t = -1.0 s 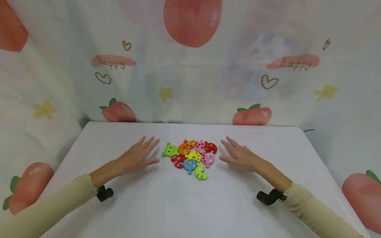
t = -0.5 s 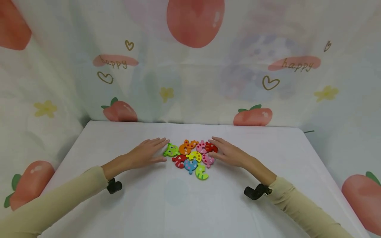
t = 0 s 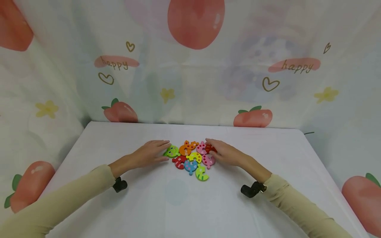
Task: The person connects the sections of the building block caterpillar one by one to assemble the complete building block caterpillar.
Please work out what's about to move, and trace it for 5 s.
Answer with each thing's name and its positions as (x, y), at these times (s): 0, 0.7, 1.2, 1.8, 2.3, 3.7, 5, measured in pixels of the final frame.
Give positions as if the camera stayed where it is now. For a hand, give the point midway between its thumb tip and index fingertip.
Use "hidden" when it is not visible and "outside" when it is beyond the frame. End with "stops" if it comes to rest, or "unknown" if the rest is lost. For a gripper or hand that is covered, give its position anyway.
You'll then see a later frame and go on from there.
green caterpillar head block: (171, 151) (172, 151) (171, 152) (170, 152) (150, 144) (143, 144) (143, 143)
left hand: (176, 153) (179, 152) (179, 153) (177, 155) (158, 147) (150, 141) (150, 142)
right hand: (214, 147) (215, 152) (218, 153) (219, 154) stops

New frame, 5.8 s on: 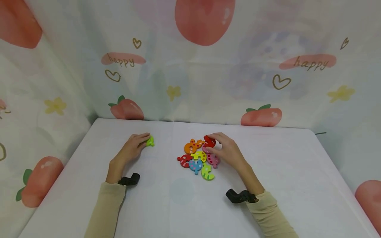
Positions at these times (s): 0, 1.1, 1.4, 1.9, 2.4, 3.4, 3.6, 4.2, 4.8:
red dotted caterpillar block: (210, 141) (156, 143) stops
right hand: (213, 143) (162, 143) (160, 143) (160, 143) (160, 143) (160, 143) (160, 144) (160, 143) (165, 149)

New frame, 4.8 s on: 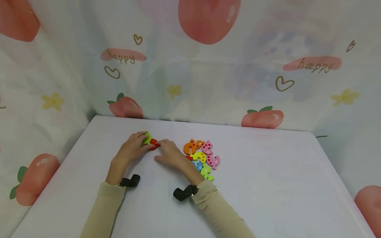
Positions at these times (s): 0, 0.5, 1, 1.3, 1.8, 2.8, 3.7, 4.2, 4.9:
red dotted caterpillar block: (153, 144) (149, 140) stops
orange dotted caterpillar block: (199, 144) (198, 144) (198, 143) (197, 142) (196, 140) (194, 139) (194, 140) (190, 136) (163, 142)
left hand: (158, 142) (155, 139) (153, 139) stops
right hand: (164, 148) (197, 142) (202, 144) (204, 142) (202, 141) (200, 142) (199, 142) (195, 137) (168, 143)

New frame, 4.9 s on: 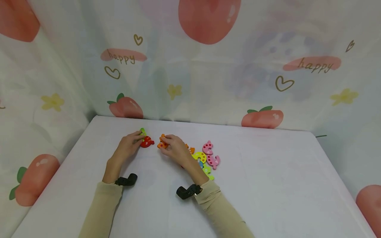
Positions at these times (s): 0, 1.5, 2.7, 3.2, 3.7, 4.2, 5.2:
orange dotted caterpillar block: (163, 142) (153, 141) (153, 141) (153, 141) (154, 142) (148, 145) (149, 145)
right hand: (168, 143) (159, 141) (158, 142) (159, 142) (163, 144) (165, 146) (199, 156)

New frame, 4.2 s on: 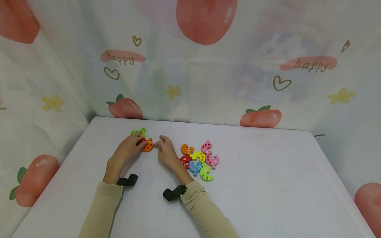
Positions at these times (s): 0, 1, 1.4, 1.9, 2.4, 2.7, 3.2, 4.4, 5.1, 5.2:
pink dotted caterpillar block: (212, 160) (212, 160) (211, 160) (214, 157) (216, 157) (217, 157) (217, 157) (164, 139) (153, 138) (152, 138)
right hand: (164, 146) (198, 155) (215, 161) (221, 160) (221, 161) (220, 161) (220, 160) (168, 140) (158, 137) (157, 138)

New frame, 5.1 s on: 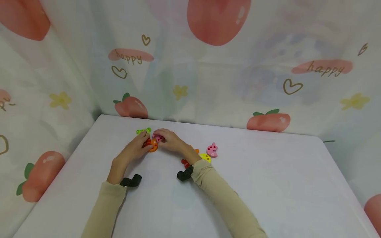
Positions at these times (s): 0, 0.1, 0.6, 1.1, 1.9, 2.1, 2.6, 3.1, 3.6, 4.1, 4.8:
right hand: (164, 138) (163, 138) (163, 140) (163, 140) (176, 139) (185, 143) (210, 152) (219, 152) (221, 151) (219, 159) (218, 176)

